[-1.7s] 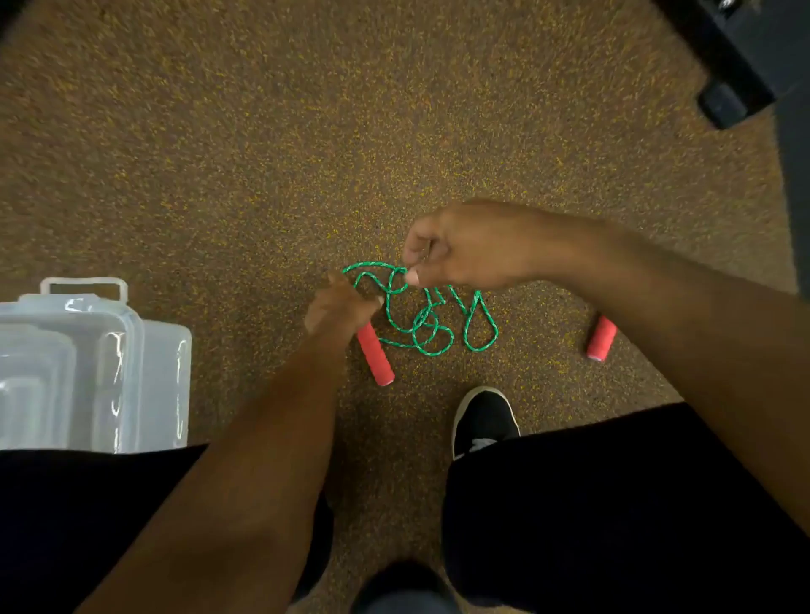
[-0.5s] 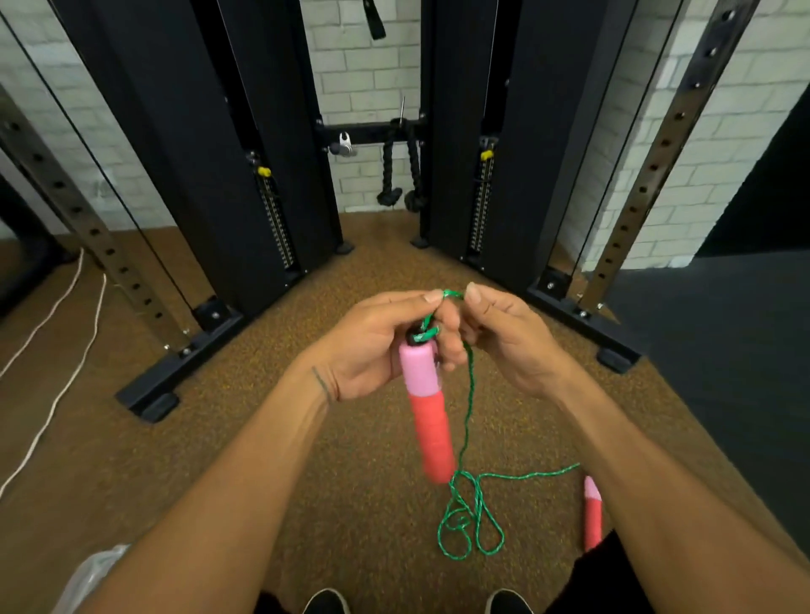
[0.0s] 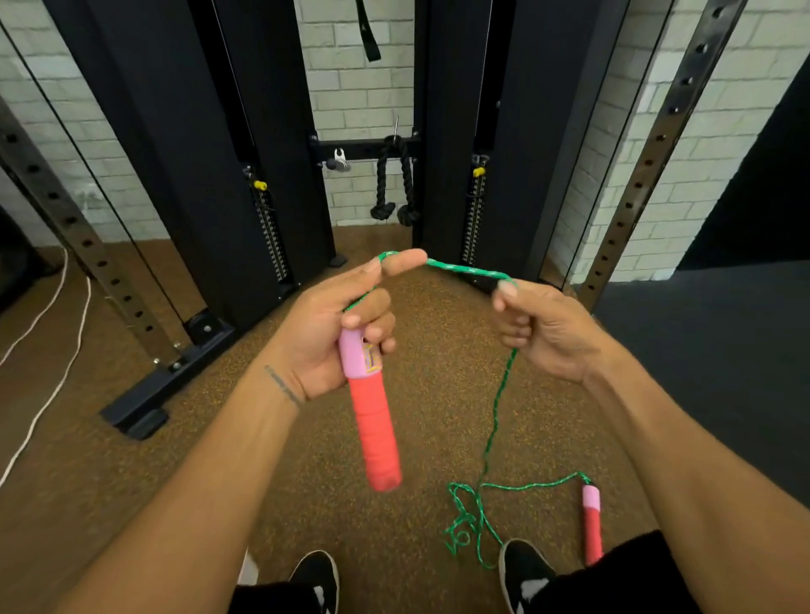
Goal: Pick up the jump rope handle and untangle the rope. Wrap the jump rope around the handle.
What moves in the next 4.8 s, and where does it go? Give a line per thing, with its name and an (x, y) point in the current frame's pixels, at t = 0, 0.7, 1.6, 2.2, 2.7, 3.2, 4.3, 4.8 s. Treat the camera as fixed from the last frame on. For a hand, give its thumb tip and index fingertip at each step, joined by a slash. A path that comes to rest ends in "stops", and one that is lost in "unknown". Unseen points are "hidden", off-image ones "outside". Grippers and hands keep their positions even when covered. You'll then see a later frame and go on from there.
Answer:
green jump rope with red and pink handles: (367, 373) (404, 357) (385, 345) (400, 351) (437, 370) (374, 309) (426, 349) (434, 350)
left hand: (383, 274)/(425, 268) (424, 273)/(451, 273) (385, 306)/(393, 282) (401, 343)/(416, 298) (456, 318)/(482, 300) (346, 250)/(347, 240) (454, 311)/(484, 323) (462, 316)/(497, 339)
right hand: (499, 284)/(497, 306) (461, 332)/(463, 350) (404, 361)/(417, 375) (419, 346)/(411, 353) (472, 273)/(471, 292) (413, 370)/(413, 394) (506, 246)/(498, 269) (492, 257)/(488, 277)

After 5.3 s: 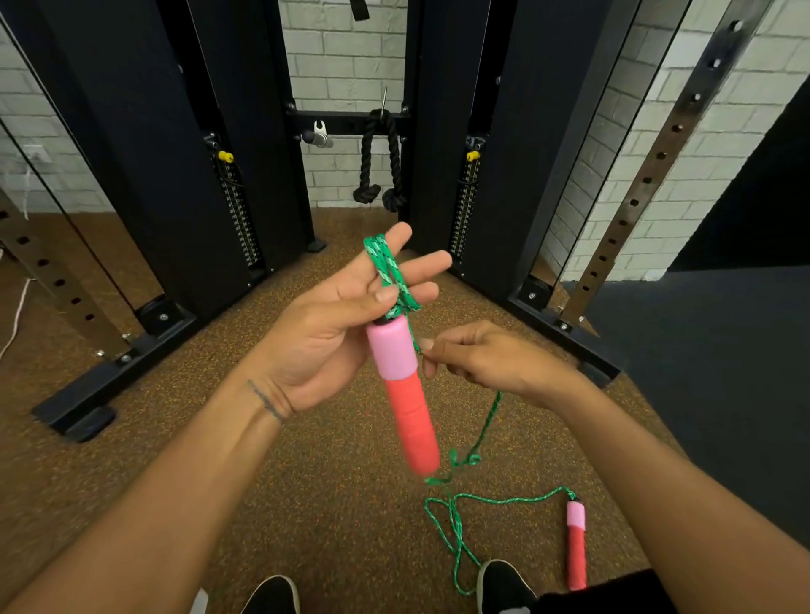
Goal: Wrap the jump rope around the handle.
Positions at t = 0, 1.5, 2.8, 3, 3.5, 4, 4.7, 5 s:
green jump rope with red and pink handles: (395, 329) (405, 377) (258, 288) (293, 304) (408, 359) (401, 357) (433, 393) (433, 394)
left hand: (397, 295)/(409, 231) (436, 337)/(470, 336) (206, 233)/(226, 228) (268, 239)/(280, 230) (421, 303)/(447, 289) (418, 332)/(439, 324) (457, 374)/(477, 352) (456, 372)/(479, 343)
right hand: (416, 337)/(424, 374) (451, 301)/(452, 328) (553, 326)/(571, 358) (523, 444)/(531, 451) (429, 333)/(408, 317) (414, 358)/(413, 377) (449, 317)/(454, 330) (455, 308)/(448, 332)

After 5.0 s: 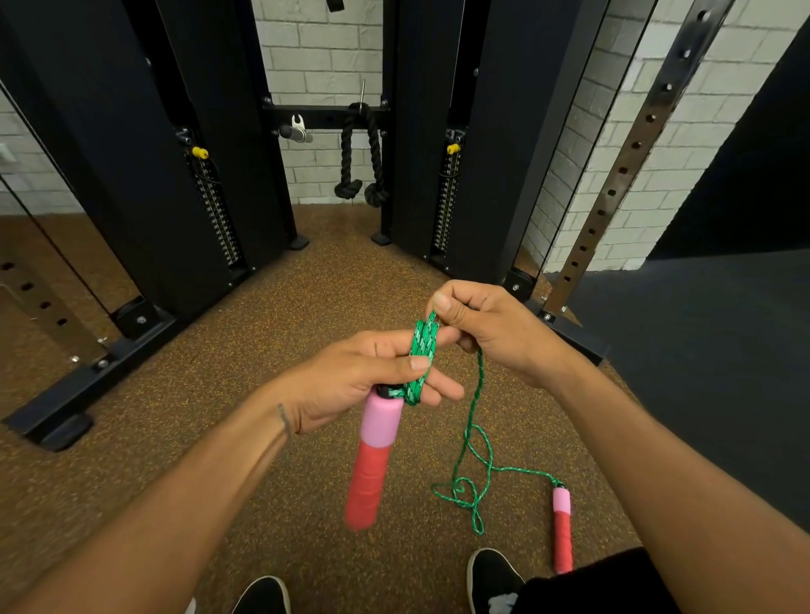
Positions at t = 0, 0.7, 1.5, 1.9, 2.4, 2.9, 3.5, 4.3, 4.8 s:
green jump rope with red and pink handles: (411, 386) (380, 334) (314, 326) (392, 386) (414, 396) (413, 380) (360, 328) (395, 376) (365, 319)
left hand: (433, 363)/(457, 334) (390, 299)/(407, 267) (329, 281)/(339, 277) (406, 349)/(425, 351) (431, 386)/(458, 351) (424, 361)/(460, 312) (369, 295)/(382, 270) (422, 345)/(449, 340) (362, 274)/(392, 258)
right hand: (431, 299)/(426, 325) (403, 351)/(390, 363) (371, 402)/(358, 445) (487, 208)/(439, 241) (506, 211)/(466, 214) (460, 341)/(466, 364) (400, 393)/(392, 418) (433, 302)/(436, 318) (393, 377)/(390, 401)

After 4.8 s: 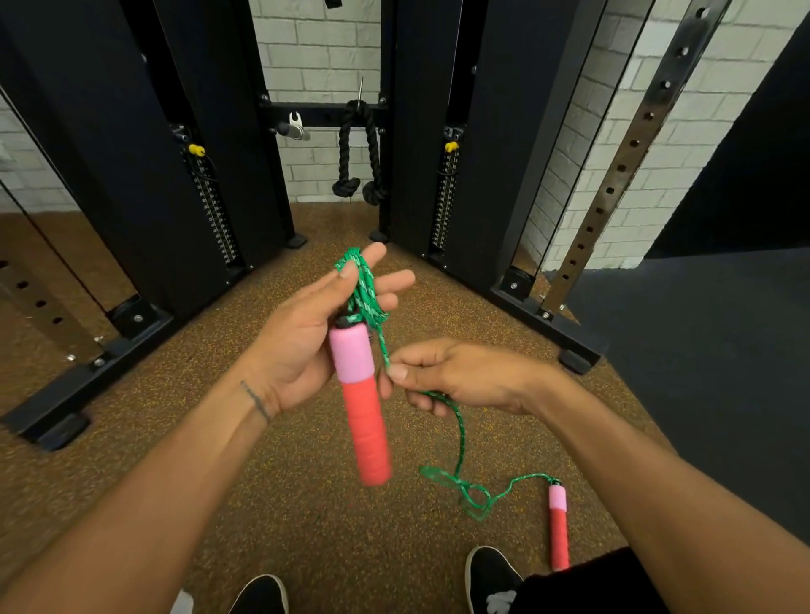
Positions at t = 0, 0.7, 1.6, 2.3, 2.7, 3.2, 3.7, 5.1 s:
green jump rope with red and pink handles: (362, 317) (397, 370) (353, 342) (357, 333) (381, 351) (404, 354) (395, 331) (406, 371)
left hand: (359, 271)/(389, 255) (403, 382)/(423, 365) (367, 296)/(412, 325) (382, 297)/(417, 317) (405, 309)/(439, 336) (417, 324)/(449, 324) (397, 302)/(420, 275) (424, 349)/(442, 358)
right hand: (390, 375)/(388, 399) (405, 346)/(406, 356) (490, 304)/(472, 293) (430, 376)/(404, 330) (403, 341)/(384, 335) (426, 319)/(415, 324) (399, 374)/(391, 390) (427, 299)/(427, 311)

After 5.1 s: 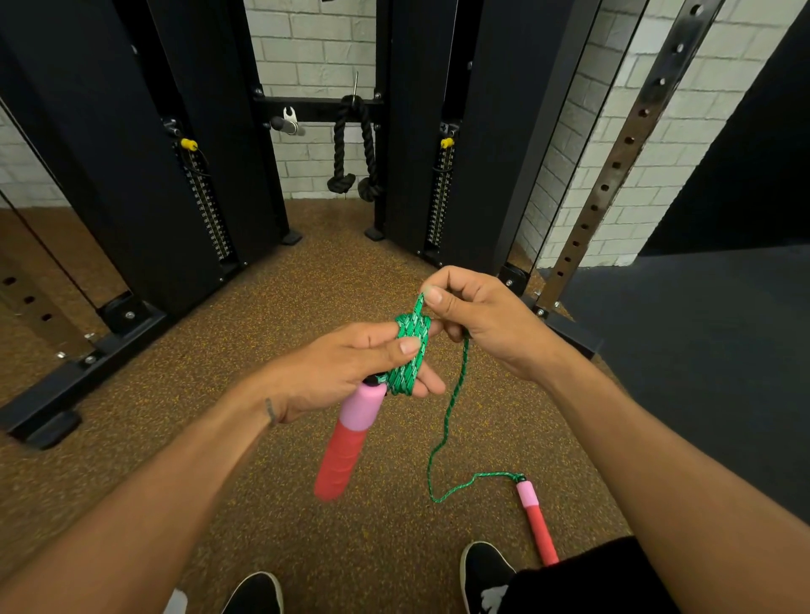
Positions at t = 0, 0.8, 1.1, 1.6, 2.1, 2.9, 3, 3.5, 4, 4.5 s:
green jump rope with red and pink handles: (401, 367) (352, 322) (371, 338) (389, 360) (386, 366) (365, 312) (368, 316) (377, 337) (379, 345) (382, 348)
left hand: (419, 345)/(438, 354) (364, 284)/(383, 293) (383, 298)/(403, 330) (406, 359)/(426, 349) (404, 345)/(427, 351) (363, 303)/(389, 269) (370, 311)/(399, 282) (402, 365)/(411, 340) (402, 347)/(407, 355) (403, 335)/(436, 336)
right hand: (422, 294)/(422, 306) (371, 354)/(357, 376) (388, 338)/(381, 358) (404, 311)/(398, 316) (404, 309)/(403, 317) (383, 376)/(369, 396) (387, 371)/(376, 393) (420, 316)/(420, 327) (419, 296)/(415, 304) (417, 296)/(411, 304)

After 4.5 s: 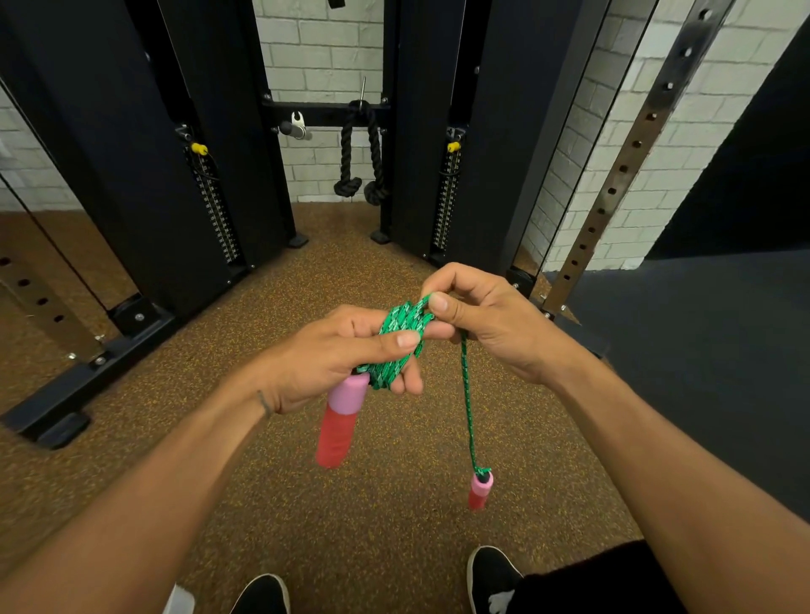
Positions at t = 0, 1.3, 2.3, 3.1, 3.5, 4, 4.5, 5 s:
green jump rope with red and pink handles: (395, 349) (374, 319) (384, 361) (384, 347) (388, 345) (392, 309) (400, 335) (399, 323)
left hand: (417, 337)/(449, 338) (396, 360)/(412, 313) (405, 358)/(428, 359) (388, 336)/(412, 347) (404, 344)/(411, 346) (413, 311)/(400, 304) (410, 327)/(406, 316) (408, 316)/(416, 254)
right hand: (429, 298)/(424, 306) (404, 350)/(392, 358) (424, 330)/(418, 320) (421, 311)/(381, 309) (396, 304)/(384, 306) (399, 273)/(391, 271) (405, 309)/(383, 292) (404, 294)/(376, 275)

